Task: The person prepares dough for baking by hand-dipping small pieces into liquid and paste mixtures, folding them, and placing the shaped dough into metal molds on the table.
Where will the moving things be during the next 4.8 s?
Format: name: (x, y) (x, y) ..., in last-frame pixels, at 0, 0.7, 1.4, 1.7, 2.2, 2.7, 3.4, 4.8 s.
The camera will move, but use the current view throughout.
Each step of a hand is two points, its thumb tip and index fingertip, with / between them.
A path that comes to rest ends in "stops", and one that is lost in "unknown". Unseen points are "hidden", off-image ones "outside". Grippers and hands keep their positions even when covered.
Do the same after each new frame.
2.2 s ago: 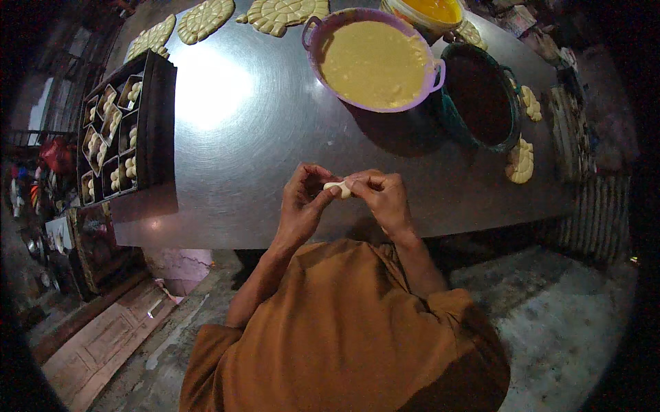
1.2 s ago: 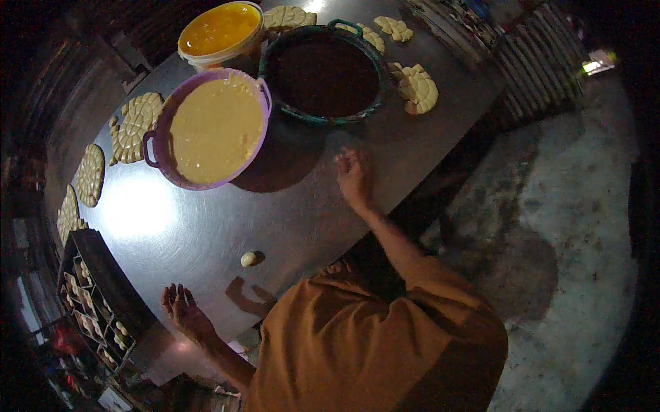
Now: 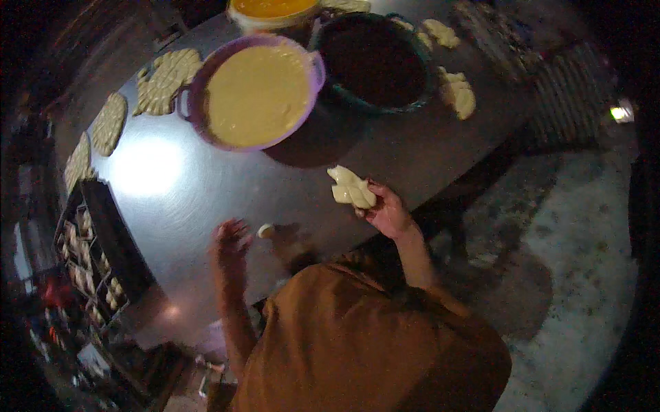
dough piece with orange filling: (344, 178) (261, 195) (289, 225) (272, 218) (289, 200) (276, 99) outside (249, 194)
dough piece with cream filling: (349, 193) (360, 173) (351, 152) stops
dough piece with chocolate filling: (362, 196) (374, 172) (387, 159) stops
left hand: (223, 230)/(231, 219) (261, 199)/(265, 188) (287, 222)/(298, 215) (233, 217)/(262, 201) (245, 209)/(259, 194) (332, 227)/(316, 216) (232, 207)/(236, 204) (230, 215)/(249, 203)
right hand: (374, 188)/(361, 182) (368, 176)/(361, 162) (346, 157)/(355, 138) (305, 206)/(299, 187) (290, 204)/(284, 192) (295, 219)/(284, 202) outside (262, 205)/(240, 158)

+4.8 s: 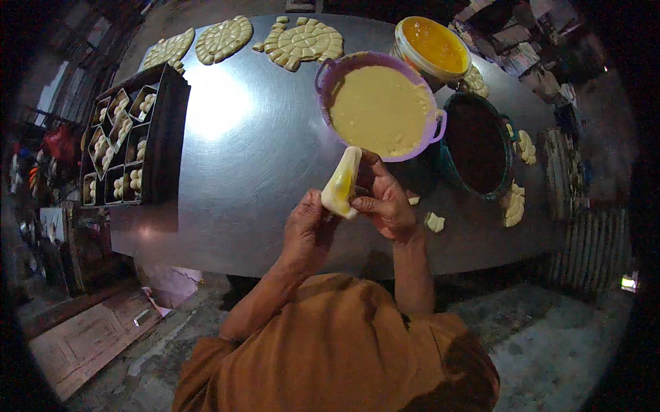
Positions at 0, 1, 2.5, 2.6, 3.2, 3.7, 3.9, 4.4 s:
dough piece with orange filling: (341, 185) (322, 230) (319, 212) (318, 211) (318, 228) (328, 211) (331, 205) (335, 204)
left hand: (310, 191)/(330, 191) (312, 208)/(321, 211) (318, 212)/(323, 210) (318, 213)/(323, 211) (312, 231)/(301, 207) (324, 242)/(310, 192) (312, 219)/(313, 195) (315, 223)/(319, 212)
right hand: (354, 201)/(352, 153) (346, 222)/(340, 215) (327, 211)/(322, 195) (326, 211)/(322, 198) (325, 222)/(323, 219) (335, 232)/(319, 216) (342, 212)/(333, 199) (343, 212)/(340, 201)

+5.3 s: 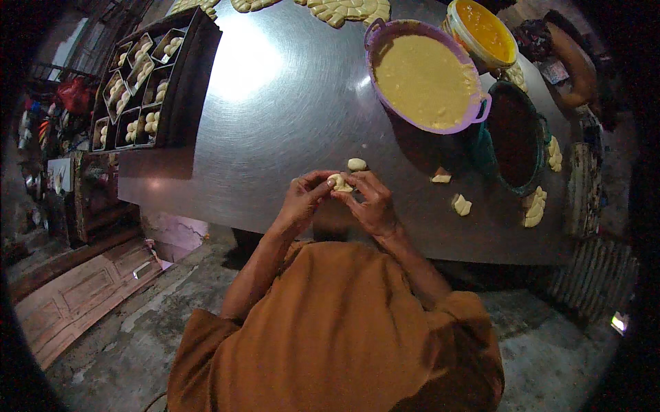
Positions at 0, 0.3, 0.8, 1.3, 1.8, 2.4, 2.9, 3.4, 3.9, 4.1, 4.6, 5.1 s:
small dough ball: (340, 183) (337, 180) (338, 182) (345, 189) (348, 197) (350, 180) (355, 173) stops
dough piece with cream filling: (440, 177) (440, 177) (440, 177) (440, 177) (440, 177) (440, 177) (440, 177) (437, 179) (440, 170) (442, 166) (447, 151) (434, 123)
left hand: (332, 180)/(338, 175) (330, 180)/(333, 176) (334, 179)/(338, 177) (340, 191)/(343, 190) (341, 201)/(339, 183) (329, 187)/(319, 155) (343, 177)/(340, 161) (332, 170)/(331, 165) (397, 193)/(394, 175) (424, 227)/(416, 215) (389, 197)/(394, 194) (328, 182)/(332, 182)
right hand: (343, 191)/(345, 177) (346, 185)/(346, 178) (346, 196)/(340, 187) (350, 190)/(350, 178) (352, 193)/(352, 194) (356, 189)/(355, 175) (355, 181)/(358, 157) (438, 181)/(438, 169) (400, 195)/(396, 179) (380, 229)/(381, 200) (447, 161)/(442, 148) (441, 128)/(444, 127)

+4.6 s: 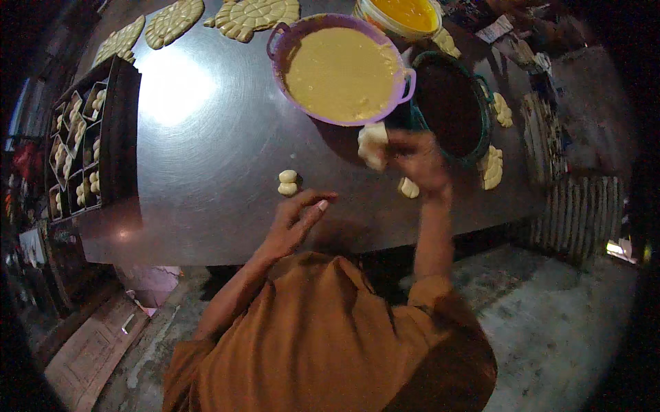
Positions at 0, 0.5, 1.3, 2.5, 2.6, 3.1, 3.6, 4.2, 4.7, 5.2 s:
dough piece with cream filling: (372, 144) (360, 116) (353, 115) (289, 177) (301, 189) (280, 192) (282, 184) (291, 195) (293, 199) (302, 234)
left hand: (325, 205)/(331, 199) (265, 202)/(270, 200) (271, 197)/(275, 195) (294, 182)/(289, 171) (295, 192)/(295, 182) (275, 177)/(288, 172) (278, 187)/(283, 171) (285, 192)/(294, 183) (294, 204)/(294, 200) (304, 239)/(292, 190)
right hand: (378, 153)/(370, 141) (370, 118)/(373, 116) (360, 120)/(357, 117) (320, 193)/(308, 184) (321, 189)/(312, 178) (297, 204)/(286, 184) (295, 191)/(297, 174) (298, 198)/(298, 175) (302, 198)/(298, 198) (310, 226)/(311, 221)

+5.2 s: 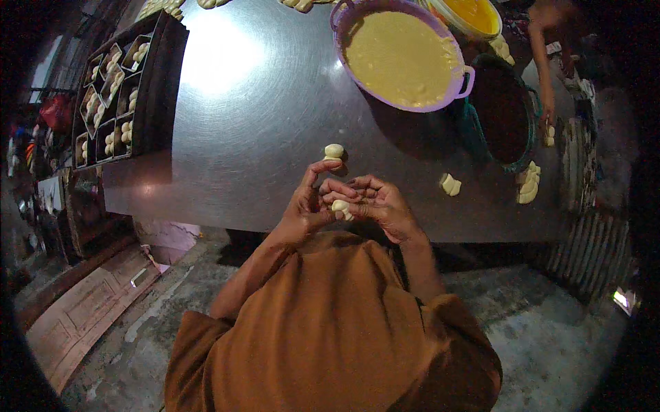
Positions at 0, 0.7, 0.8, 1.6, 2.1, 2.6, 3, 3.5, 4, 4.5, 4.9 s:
dough piece with cream filling: (342, 209) (348, 158) stops
dough piece with chocolate filling: (450, 184) (450, 184) (450, 184) (438, 184) (405, 175) (396, 178) (429, 181) (469, 184) (492, 131) (496, 141) (492, 144)
small dough scrap: hidden hidden hidden hidden (454, 182) (470, 177) stops
left hand: (342, 215)/(337, 163) (278, 167)/(272, 138) (278, 169)/(273, 145) (383, 191)/(385, 172) (388, 181)/(392, 177) (369, 156)/(392, 175) (400, 194)/(414, 170) (432, 194)/(434, 180) (344, 163)/(348, 163) (341, 161)/(345, 162) (371, 177)/(374, 176)
right hand: (350, 203)/(351, 199) (354, 165)/(352, 155) (356, 165)/(354, 155) (432, 188)/(440, 178) (453, 181)/(459, 175) (384, 185)/(386, 167) (394, 188)/(382, 178) (458, 186)/(455, 168) (486, 137)/(480, 127) (488, 140)/(481, 127) (491, 145)/(487, 139)

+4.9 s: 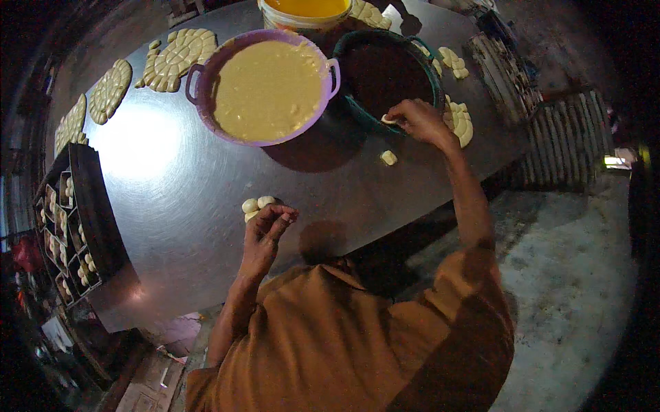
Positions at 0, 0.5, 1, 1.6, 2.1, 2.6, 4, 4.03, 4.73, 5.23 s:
dough piece with chocolate filling: (390, 119) (337, 166) (294, 188) (280, 221) (255, 207) (253, 211) (277, 253) (275, 254) (272, 210) (269, 212)
left hand: (287, 216)/(290, 214) (311, 194)/(330, 187) (257, 193)/(269, 191) (266, 218)/(271, 208) (245, 208)/(249, 199) (253, 212)/(252, 197) (282, 259)/(258, 222) (282, 260)/(255, 220) (191, 258)/(181, 245) (200, 250)/(193, 240)
right hand: (396, 118)/(391, 114) (348, 180)/(337, 130) (312, 197)/(309, 167) (292, 216)/(280, 199) (259, 224)/(250, 204) (264, 212)/(263, 203) (288, 246)/(282, 238) (287, 246)/(279, 236) (279, 221)/(271, 199) (322, 166)/(332, 146)

